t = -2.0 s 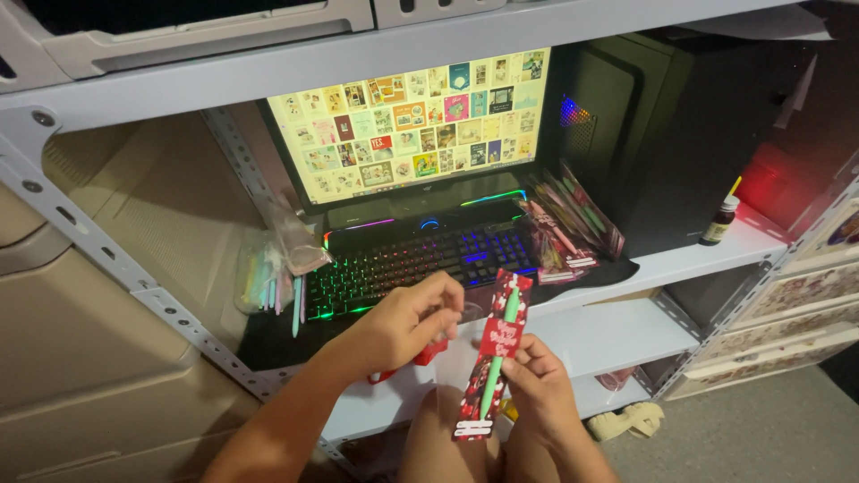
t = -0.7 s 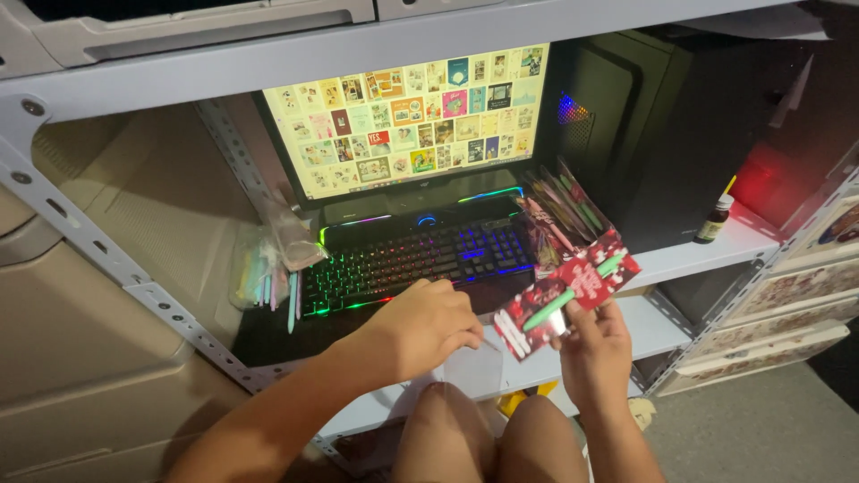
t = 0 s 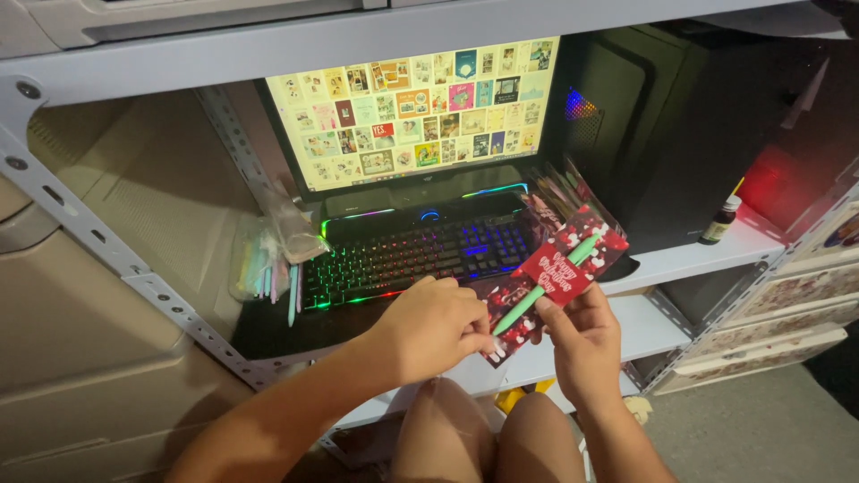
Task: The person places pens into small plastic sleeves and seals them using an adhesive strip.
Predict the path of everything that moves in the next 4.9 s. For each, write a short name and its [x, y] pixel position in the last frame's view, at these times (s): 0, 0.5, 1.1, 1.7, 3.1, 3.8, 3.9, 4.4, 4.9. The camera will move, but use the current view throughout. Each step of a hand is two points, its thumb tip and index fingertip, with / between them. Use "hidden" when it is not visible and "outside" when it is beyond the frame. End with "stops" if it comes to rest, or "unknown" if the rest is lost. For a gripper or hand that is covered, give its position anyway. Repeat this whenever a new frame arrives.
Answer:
red Valentine card with green pen: [550, 284] [549, 285] [535, 296] [562, 291] [585, 267] [558, 277] [557, 278] [535, 290] [516, 294]
clear plastic sleeve: [464, 378] [463, 382] [464, 372] [473, 368] [476, 384] [474, 395] [474, 395] [479, 403] [489, 411]
left hand: [489, 348]/[476, 340] [493, 351]/[471, 340] [475, 337]/[468, 342] [470, 333]/[475, 329] [507, 350]/[484, 339] [505, 341]/[482, 337] [504, 338]/[481, 334] [511, 364]/[492, 341] [514, 377]/[496, 347]
right hand: [546, 309]/[553, 285] [551, 304]/[556, 282] [542, 313]/[545, 293] [571, 305]/[577, 283] [577, 289]/[597, 268] [546, 303]/[561, 274] [546, 304]/[559, 274] [538, 305]/[542, 269] [526, 306]/[521, 256]

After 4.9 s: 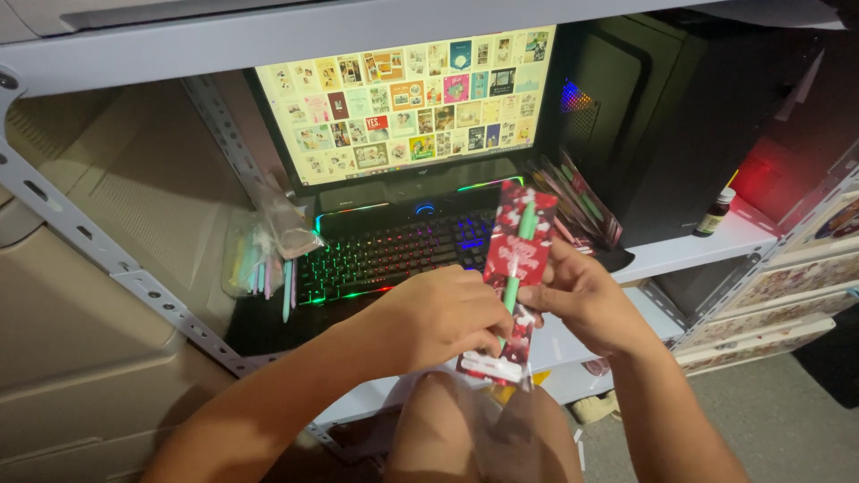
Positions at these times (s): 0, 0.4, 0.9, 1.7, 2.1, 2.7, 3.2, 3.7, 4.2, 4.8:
red Valentine card with green pen: [511, 284] [504, 288] [502, 297] [493, 310] [493, 310] [491, 323] [501, 322] [498, 333] [491, 341] [491, 362]
clear plastic sleeve: [485, 400] [483, 406] [486, 425] [471, 429] [482, 432] [481, 434] [457, 407] [461, 400] [455, 400] [464, 405]
left hand: [510, 366]/[491, 337] [508, 359]/[492, 332] [495, 347]/[495, 344] [468, 367]/[492, 358] [471, 373]/[487, 365] [460, 375]/[476, 363] [453, 356]/[450, 327] [456, 358]/[456, 333] [459, 357]/[448, 351] [468, 374]/[458, 367]
right hand: [521, 296]/[516, 246] [511, 306]/[504, 249] [517, 315]/[500, 259] [506, 327]/[493, 291] [508, 323]/[495, 288] [506, 334]/[492, 300] [507, 340]/[505, 311] [503, 355]/[501, 319] [498, 369]/[496, 331] [518, 328]/[527, 280]

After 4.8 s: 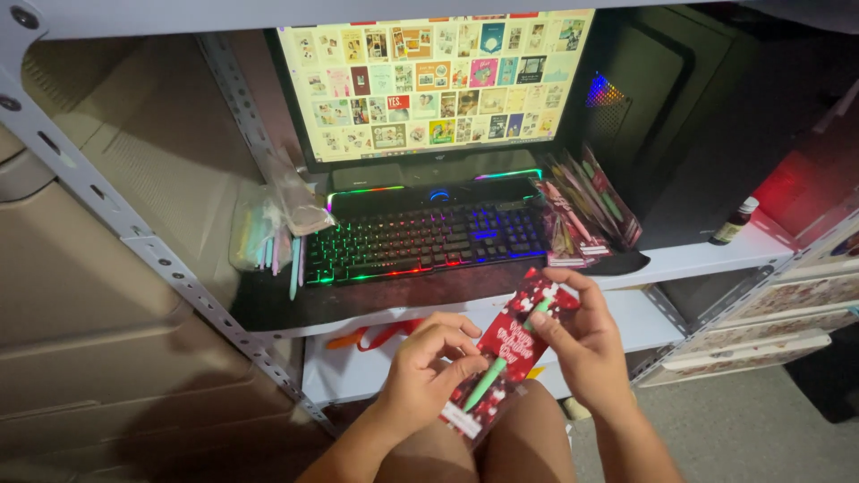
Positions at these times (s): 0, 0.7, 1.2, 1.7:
red Valentine card with green pen: [507, 354] [475, 376] [466, 369] [493, 355]
clear plastic sleeve: [478, 396] [464, 391] [463, 376] [487, 372]
left hand: [483, 365]/[474, 357] [477, 345]/[468, 339] [469, 333]/[458, 328] [473, 345]/[460, 339]
right hand: [537, 321]/[549, 272] [509, 347]/[512, 308] [497, 379]/[502, 329] [509, 370]/[516, 357]

